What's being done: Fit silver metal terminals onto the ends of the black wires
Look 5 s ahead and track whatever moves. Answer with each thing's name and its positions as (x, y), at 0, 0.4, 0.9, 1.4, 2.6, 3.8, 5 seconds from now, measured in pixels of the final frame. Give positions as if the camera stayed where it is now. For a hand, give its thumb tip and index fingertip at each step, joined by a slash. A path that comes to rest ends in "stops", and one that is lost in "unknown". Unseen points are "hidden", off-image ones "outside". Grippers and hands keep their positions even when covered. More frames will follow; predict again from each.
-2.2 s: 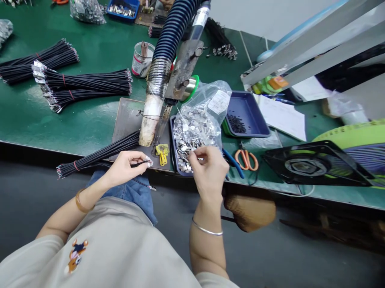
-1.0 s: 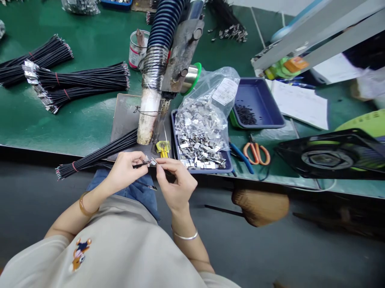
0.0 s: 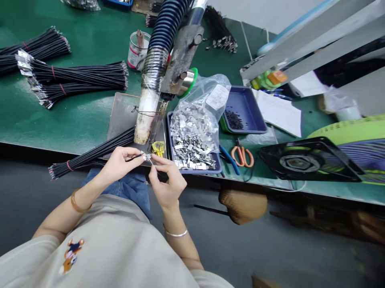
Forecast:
left hand: (148, 161)/(149, 163) (147, 157)/(147, 160) (147, 157)/(148, 158) (146, 158)/(146, 163) (146, 159)/(146, 165) (148, 167)/(137, 167) (145, 159)/(145, 163)

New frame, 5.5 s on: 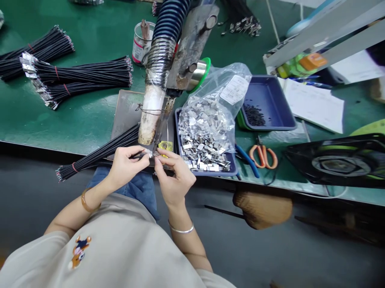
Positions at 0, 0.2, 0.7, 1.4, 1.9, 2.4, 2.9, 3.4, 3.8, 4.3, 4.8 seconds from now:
single black wire: (137, 157) (137, 156) (139, 163) (130, 167) (133, 163) (137, 164) (135, 161) (135, 158) (138, 157) stops
silver metal terminal: hidden hidden hidden (184, 149) (154, 160) (152, 159) (153, 162) (152, 158) stops
left hand: (150, 158)/(153, 159) (150, 158)/(152, 160) (151, 164)/(153, 166) (146, 164)/(142, 159) (150, 165)/(147, 165) (150, 166)/(151, 167) (154, 165)/(149, 166) (152, 160)/(150, 163) (151, 160)/(151, 159) (150, 157)/(152, 157) (151, 160)/(152, 162)
right hand: (157, 159)/(155, 161) (157, 161)/(156, 165) (177, 166)/(175, 168) (186, 148)/(187, 154) (160, 163)/(159, 167) (155, 164)/(152, 166) (160, 170)/(155, 168) (156, 167)/(154, 169) (157, 162)/(156, 165) stops

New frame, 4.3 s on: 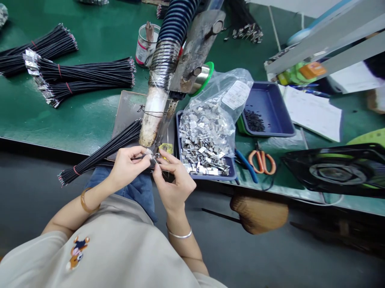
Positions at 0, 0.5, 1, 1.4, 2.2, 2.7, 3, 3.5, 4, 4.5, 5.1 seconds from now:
single black wire: (138, 158) (139, 160) (139, 161) (138, 158) (135, 166) (131, 167) (133, 167) (136, 163) (138, 158) stops
silver metal terminal: (153, 160) (155, 160) (154, 160) (154, 155) (155, 166) (148, 166) (153, 165) (154, 163) (154, 158) stops
left hand: (151, 159)/(152, 159) (151, 161)/(152, 163) (151, 162)/(150, 166) (151, 158)/(151, 161) (151, 167)/(149, 170) (149, 170)/(145, 177) (151, 170)/(150, 173) (154, 167)/(151, 170) (150, 160)/(150, 164) (147, 161)/(151, 167) (148, 157)/(151, 162)

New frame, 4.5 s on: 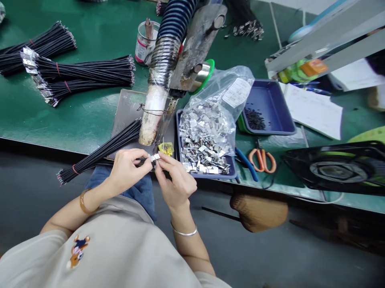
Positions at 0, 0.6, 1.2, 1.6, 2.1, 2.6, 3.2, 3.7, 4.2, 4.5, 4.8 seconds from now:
black wire bundle with red band: (100, 153) (100, 153) (100, 153) (100, 153) (100, 153) (100, 153) (100, 153) (97, 152) (69, 142) (64, 150) (35, 133)
single black wire: (140, 161) (140, 159) (141, 160) (140, 161) (138, 158) (139, 159) (132, 167) stops
silver metal terminal: (155, 158) (154, 158) (155, 158) (154, 160) (153, 156) (153, 158) (157, 168) stops
left hand: (147, 160)/(151, 166) (148, 156)/(151, 161) (148, 158)/(151, 163) (150, 161)/(154, 165) (149, 159)/(154, 161) (150, 160)/(154, 163) (128, 155)/(130, 148) (114, 147)/(108, 135) (81, 142)/(68, 149) (85, 154)/(81, 143) (42, 143)/(36, 138)
right hand: (157, 161)/(155, 164) (157, 161)/(155, 168) (156, 163)/(155, 167) (160, 161)/(158, 165) (158, 159)/(155, 164) (160, 162)/(158, 167) (181, 164)/(183, 167) (181, 166)/(182, 169) stops

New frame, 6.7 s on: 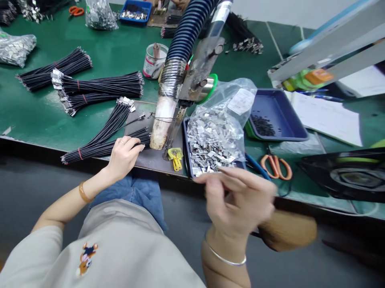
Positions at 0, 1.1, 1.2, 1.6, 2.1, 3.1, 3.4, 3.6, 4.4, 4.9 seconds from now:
single black wire: hidden hidden (149, 154) (153, 173) (150, 171) (149, 171) (138, 166) (146, 172) (151, 176) (149, 172)
silver metal terminal: hidden hidden (210, 157) (218, 164) (163, 171) (200, 163) (171, 169) (162, 168) (164, 171) (166, 171)
left hand: (139, 147)/(144, 148) (147, 155)/(148, 153) (147, 153)/(146, 156) (159, 175)/(158, 175) (170, 176)/(159, 179) (158, 184)/(161, 189) (161, 167)/(153, 169) (166, 175)/(160, 176) (161, 174)/(161, 180) (162, 176)/(160, 182)
right hand: (203, 179)/(210, 175) (210, 158)/(211, 162) (211, 158)/(212, 160) (218, 160)/(226, 166) (165, 174)/(165, 178) (219, 167)/(224, 176) (175, 173)/(173, 175) (164, 171)/(162, 172) (167, 175)/(163, 174) (167, 175)/(166, 175)

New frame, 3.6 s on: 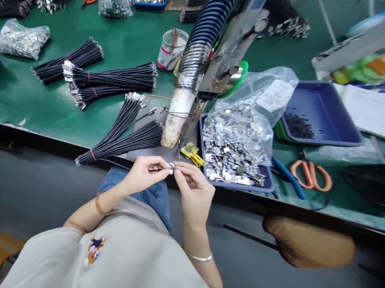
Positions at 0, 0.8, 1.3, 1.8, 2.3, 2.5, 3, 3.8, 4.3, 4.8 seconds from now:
silver metal terminal: (171, 166) (174, 169) (176, 170) (176, 175) (175, 175) (175, 175) (175, 176) (175, 175) (179, 172) (173, 164)
left hand: (175, 174)/(169, 174) (170, 173)/(170, 179) (171, 175)/(168, 180) (87, 104)/(88, 102) (81, 125)/(90, 123) (81, 128)/(90, 127) (78, 115)/(87, 111) (79, 130)/(85, 130) (175, 178)/(173, 182) (176, 170)/(169, 172)
right hand: (174, 170)/(171, 170) (176, 173)/(172, 173) (177, 174)/(175, 173) (178, 180)/(175, 181) (176, 180)/(176, 183) (175, 181)/(177, 183) (176, 181)/(176, 184) (176, 181)/(176, 183) (181, 177)/(176, 177) (177, 169)/(173, 170)

